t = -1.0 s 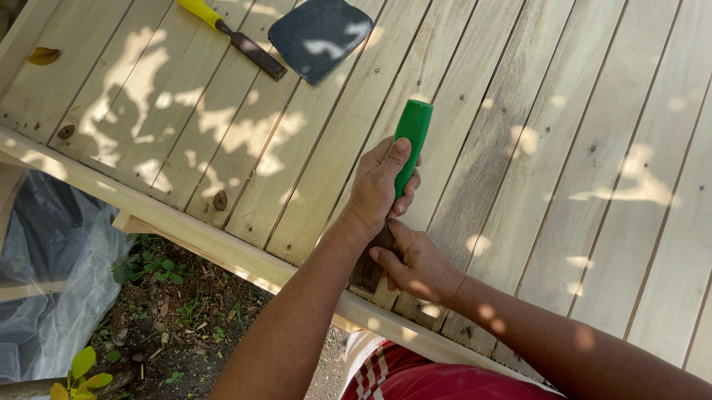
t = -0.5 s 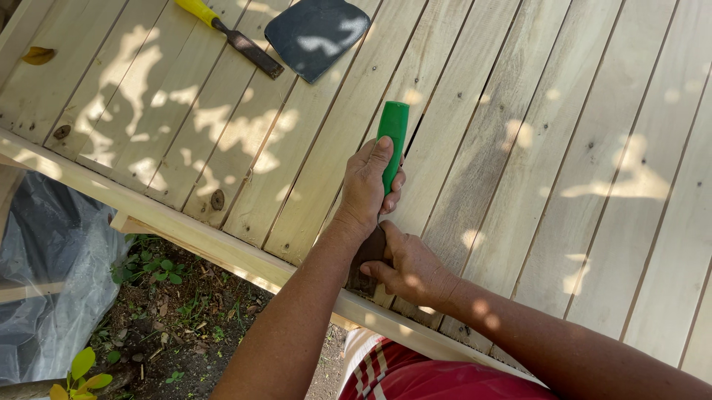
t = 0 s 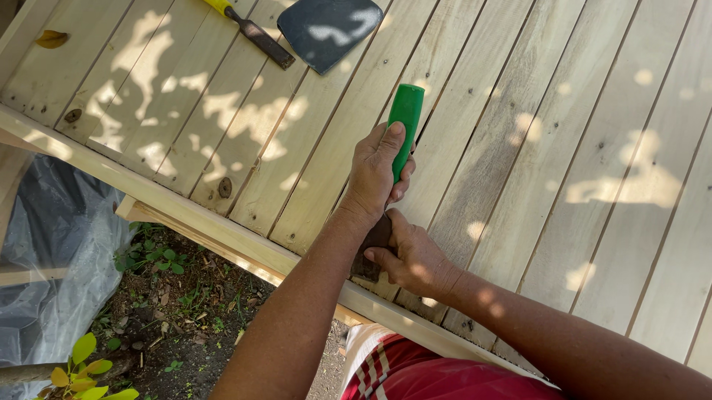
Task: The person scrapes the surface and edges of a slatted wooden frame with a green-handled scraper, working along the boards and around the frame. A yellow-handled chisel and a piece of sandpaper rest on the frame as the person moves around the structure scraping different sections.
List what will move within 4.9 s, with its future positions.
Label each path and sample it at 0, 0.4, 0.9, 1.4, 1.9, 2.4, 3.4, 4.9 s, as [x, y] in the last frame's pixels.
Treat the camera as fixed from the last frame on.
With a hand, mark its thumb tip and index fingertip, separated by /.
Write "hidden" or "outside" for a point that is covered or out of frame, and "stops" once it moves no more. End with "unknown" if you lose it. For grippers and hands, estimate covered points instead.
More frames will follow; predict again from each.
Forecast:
green-handled scraper: [388, 183] [387, 188] [387, 184] [383, 193] [385, 180] [386, 187] [434, 219] [419, 275]
left hand: [395, 117]/[408, 148] [390, 124]/[403, 153] [391, 120]/[403, 149] [389, 124]/[398, 155] [387, 114]/[400, 144] [388, 124]/[401, 150] [501, 208]/[473, 221] [336, 180]/[325, 173]
right hand: [368, 251]/[381, 233] [367, 256]/[379, 236] [370, 253]/[380, 232] [368, 255]/[380, 233] [373, 246]/[381, 226] [379, 256]/[384, 232] [561, 139]/[509, 157] [446, 304]/[420, 270]

